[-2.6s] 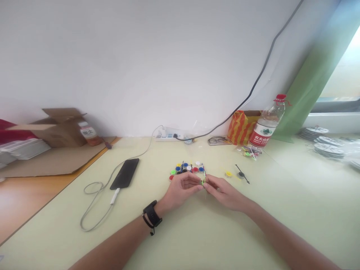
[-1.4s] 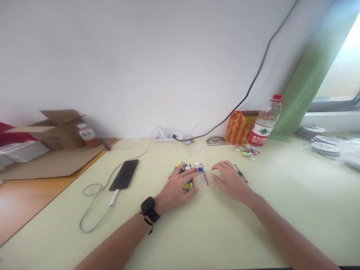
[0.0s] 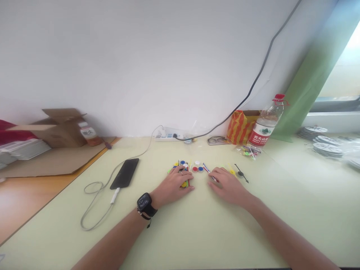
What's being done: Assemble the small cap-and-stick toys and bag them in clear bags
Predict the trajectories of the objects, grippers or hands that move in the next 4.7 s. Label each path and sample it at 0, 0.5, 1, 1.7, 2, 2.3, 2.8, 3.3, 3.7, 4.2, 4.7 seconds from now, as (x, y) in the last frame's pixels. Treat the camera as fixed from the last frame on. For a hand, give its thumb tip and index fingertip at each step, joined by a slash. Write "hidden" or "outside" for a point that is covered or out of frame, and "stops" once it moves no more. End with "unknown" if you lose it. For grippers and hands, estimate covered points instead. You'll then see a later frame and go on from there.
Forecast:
blue plastic stick: (208, 171) (209, 171) (210, 171) (212, 172) (210, 170) (210, 170) (208, 168) (209, 175) (207, 187) (203, 177) (195, 183)
blue round cap: (201, 169) (201, 169) (201, 169) (201, 169) (201, 169) (201, 169) (201, 169) (204, 173) (199, 188) (195, 178) (198, 181)
left hand: (194, 188)/(196, 181) (194, 189)/(199, 180) (192, 183)/(185, 164) (190, 179)/(187, 164) (189, 177)/(188, 166) (190, 180)/(190, 168) (192, 180)/(194, 167) (194, 184)/(199, 170) (198, 191)/(202, 187) (197, 181)/(195, 179) (204, 186)/(204, 180)
right hand: (211, 183)/(209, 180) (213, 178)/(211, 176) (213, 182)/(209, 179) (212, 182)/(210, 179) (213, 181)/(211, 179) (213, 183)/(210, 179) (213, 174)/(212, 177) (211, 175)/(217, 185) (208, 178)/(217, 192) (214, 175)/(212, 179) (205, 182)/(204, 181)

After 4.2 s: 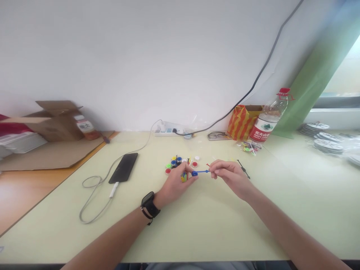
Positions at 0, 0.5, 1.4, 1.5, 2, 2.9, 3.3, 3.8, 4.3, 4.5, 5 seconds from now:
blue plastic stick: (204, 172) (194, 179) (193, 177) (193, 178) (196, 177) (194, 179) (195, 180) (196, 181) (203, 179) (200, 175) (200, 174)
blue round cap: (195, 173) (198, 176) (196, 176) (196, 176) (199, 176) (198, 176) (200, 178) (199, 181) (202, 177) (199, 174) (199, 173)
left hand: (197, 176)/(194, 174) (203, 182)/(204, 175) (198, 180)/(201, 175) (199, 180)/(202, 175) (200, 181)/(204, 175) (201, 181)/(202, 174) (201, 182)/(203, 177) (202, 185)/(202, 181) (202, 179)/(202, 174) (199, 174)/(199, 170) (200, 175)/(198, 171)
right hand: (214, 170)/(212, 174) (204, 178)/(203, 176) (199, 174)/(199, 177) (199, 172)/(199, 176) (204, 173)/(200, 172) (205, 175)/(201, 171) (203, 172)/(200, 171) (203, 173)/(199, 172) (208, 166)/(206, 158) (211, 167)/(207, 156) (204, 172)/(210, 183)

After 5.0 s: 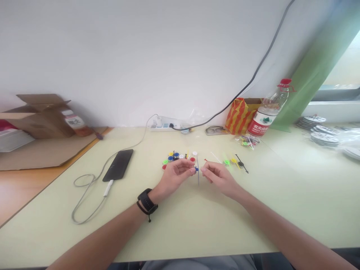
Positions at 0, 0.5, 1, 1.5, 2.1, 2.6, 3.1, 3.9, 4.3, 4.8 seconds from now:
right hand: (202, 168)/(208, 179) (203, 169)/(202, 159) (208, 166)/(218, 183) (201, 173)/(195, 160) (202, 168)/(212, 182) (199, 173)/(198, 169) (205, 168)/(202, 161) (202, 170)/(201, 160) (209, 161)/(215, 179) (202, 171)/(200, 158)

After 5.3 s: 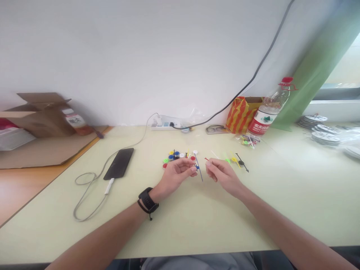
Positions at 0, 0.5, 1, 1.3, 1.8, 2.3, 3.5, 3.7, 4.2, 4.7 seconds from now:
blue plastic stick: (199, 168) (199, 170) (198, 170) (198, 170) (198, 170) (198, 170) (198, 169) (200, 173) (218, 148) (220, 151)
blue round cap: (197, 168) (197, 170) (197, 169) (197, 169) (198, 170) (197, 170) (197, 169) (198, 171) (218, 150) (222, 153)
red round cap: (193, 158) (193, 158) (193, 158) (193, 158) (193, 158) (193, 158) (193, 158) (193, 158) (193, 158) (196, 166)
right hand: (207, 163)/(211, 174) (205, 169)/(206, 153) (201, 170)/(202, 166) (202, 171)/(199, 156) (201, 169)/(206, 174) (204, 167)/(202, 153) (200, 169)/(204, 177) (199, 170)/(201, 179) (217, 148)/(222, 154) (219, 153)/(220, 155)

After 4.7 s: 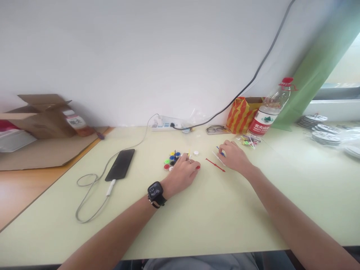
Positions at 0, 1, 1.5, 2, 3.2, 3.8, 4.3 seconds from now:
red arrow stick: (215, 165) (204, 168) (208, 178) (209, 181) (194, 174) (197, 159) (199, 159)
red round cap: (198, 167) (199, 175) (200, 180) (198, 167) (195, 158) stops
left hand: (198, 171)/(200, 172) (197, 175)/(204, 175) (198, 184)/(208, 185) (202, 172)/(208, 168) (196, 156)/(200, 155) (201, 162)/(203, 158) (202, 165)/(201, 159)
right hand: (220, 154)/(221, 156) (211, 163)/(209, 167) (205, 162)/(199, 158) (213, 174)/(208, 176) (201, 172)/(201, 174) (201, 160)/(198, 157) (203, 160)/(200, 155)

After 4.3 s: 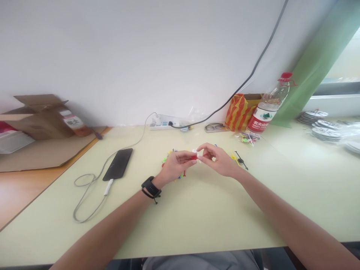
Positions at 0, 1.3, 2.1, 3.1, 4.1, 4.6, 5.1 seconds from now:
left hand: (199, 163)/(199, 157) (195, 157)/(194, 154) (195, 157)/(194, 153) (195, 159)/(195, 154) (194, 157)/(193, 152) (195, 159)/(195, 154) (194, 155)/(194, 154)
right hand: (200, 158)/(198, 154) (204, 148)/(210, 161) (200, 154)/(198, 144) (200, 154)/(203, 160) (201, 152)/(208, 164) (197, 160)/(196, 153) (200, 158)/(200, 139)

